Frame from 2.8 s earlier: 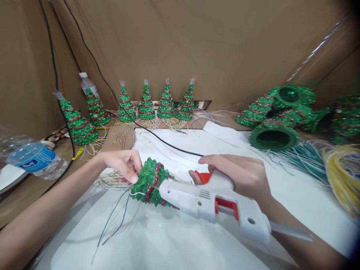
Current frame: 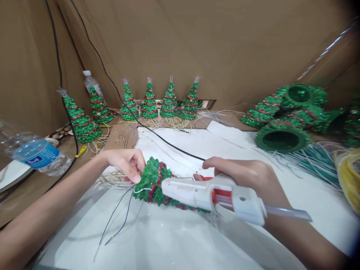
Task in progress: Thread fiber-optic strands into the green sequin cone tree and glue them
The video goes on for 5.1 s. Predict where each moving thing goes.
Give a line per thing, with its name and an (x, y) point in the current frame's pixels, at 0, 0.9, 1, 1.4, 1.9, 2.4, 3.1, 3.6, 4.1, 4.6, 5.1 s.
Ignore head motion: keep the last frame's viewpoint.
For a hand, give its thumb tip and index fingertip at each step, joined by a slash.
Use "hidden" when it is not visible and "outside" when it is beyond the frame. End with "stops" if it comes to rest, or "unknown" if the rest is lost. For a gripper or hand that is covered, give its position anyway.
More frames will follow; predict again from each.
white hot glue gun: (211, 194) (212, 187) (212, 185) (210, 178) (209, 177) (208, 176) (197, 157) (191, 159) (188, 159) (197, 158) (197, 158)
green sequin cone tree: (159, 185) (161, 187) (161, 187) (163, 189) (164, 190) (164, 189) stops
right hand: (205, 174)/(207, 175) (211, 178)/(205, 171) (214, 179)/(205, 170) (208, 174)/(205, 170) (209, 175)/(205, 172) (205, 176)/(203, 171) (214, 161)/(203, 149) (208, 164)/(198, 153) (201, 163)/(194, 150) (185, 186)/(177, 175) (179, 194)/(171, 184)

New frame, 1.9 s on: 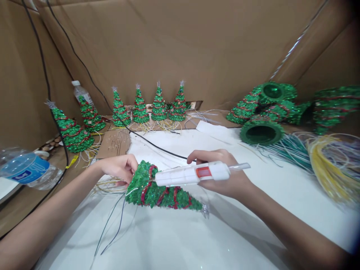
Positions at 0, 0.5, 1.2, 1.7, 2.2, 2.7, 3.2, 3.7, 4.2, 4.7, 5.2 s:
white hot glue gun: (194, 174) (193, 173) (186, 156) (181, 159) (178, 159) (181, 158) stops
right hand: (195, 173)/(192, 170) (192, 174)/(191, 169) (202, 159)/(192, 149) (198, 162)/(188, 153) (191, 162)/(184, 151) (174, 185)/(166, 175) (169, 194)/(161, 185) stops

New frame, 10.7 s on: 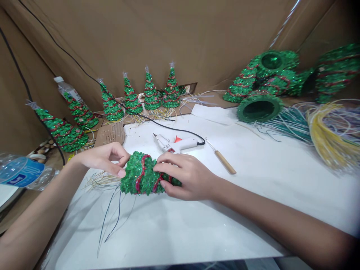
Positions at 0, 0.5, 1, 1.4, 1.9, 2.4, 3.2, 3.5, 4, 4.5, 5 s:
green sequin cone tree: (148, 175) (148, 176) (148, 176) (150, 177) (151, 169) (150, 167) (155, 158) stops
bunch of yellow and white strands: (107, 180) (107, 180) (107, 180) (106, 182) (109, 175) (108, 174) (119, 153) stops
left hand: (126, 176)/(111, 167) (125, 175)/(110, 167) (125, 175)/(110, 168) (125, 176)/(110, 169) (130, 158)/(117, 160) (133, 169)/(121, 158) (130, 161)/(126, 148) (130, 159)/(125, 148) (131, 157)/(126, 148) (132, 156)/(126, 148) (130, 159)/(127, 147)
right hand: (163, 180)/(156, 172) (163, 180)/(155, 173) (163, 182)/(155, 172) (168, 190)/(154, 165) (170, 185)/(158, 158) (167, 185)/(158, 154) (164, 163)/(163, 147) (164, 162)/(164, 148) (164, 160)/(164, 148) (165, 173)/(161, 149) (166, 170)/(161, 149)

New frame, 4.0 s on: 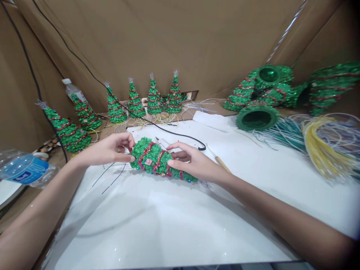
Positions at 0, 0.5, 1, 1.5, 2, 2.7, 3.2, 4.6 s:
green sequin cone tree: (159, 160) (158, 160) (159, 160) (156, 160) (155, 169) (165, 164) (166, 166) (170, 169)
bunch of yellow and white strands: (125, 154) (125, 154) (125, 154) (125, 158) (121, 163) (125, 178) (124, 180) (129, 185)
left hand: (135, 158)/(131, 150) (136, 158)/(131, 149) (135, 161)/(132, 149) (132, 167)/(142, 147) (120, 168)/(127, 165) (132, 173)/(140, 173) (127, 188)/(135, 172) (138, 174)/(143, 174)
right hand: (167, 163)/(167, 152) (169, 176)/(164, 153) (170, 173)/(164, 152) (170, 173)/(163, 153) (175, 180)/(160, 159) (187, 163)/(168, 153) (188, 163)/(170, 152) (190, 165)/(170, 153)

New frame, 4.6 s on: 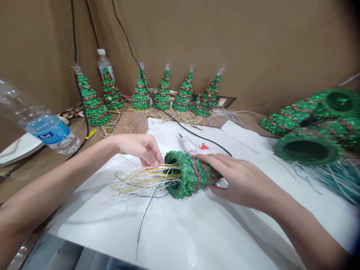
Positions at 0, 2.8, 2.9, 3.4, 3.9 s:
green sequin cone tree: (190, 174) (191, 181) (190, 181) (191, 180) (187, 150)
bunch of yellow and white strands: (147, 178) (145, 188) (145, 188) (146, 181) (153, 157)
left hand: (158, 169)/(162, 170) (157, 185)/(160, 183) (156, 184)/(160, 183) (161, 174)/(158, 175) (167, 150)/(163, 153)

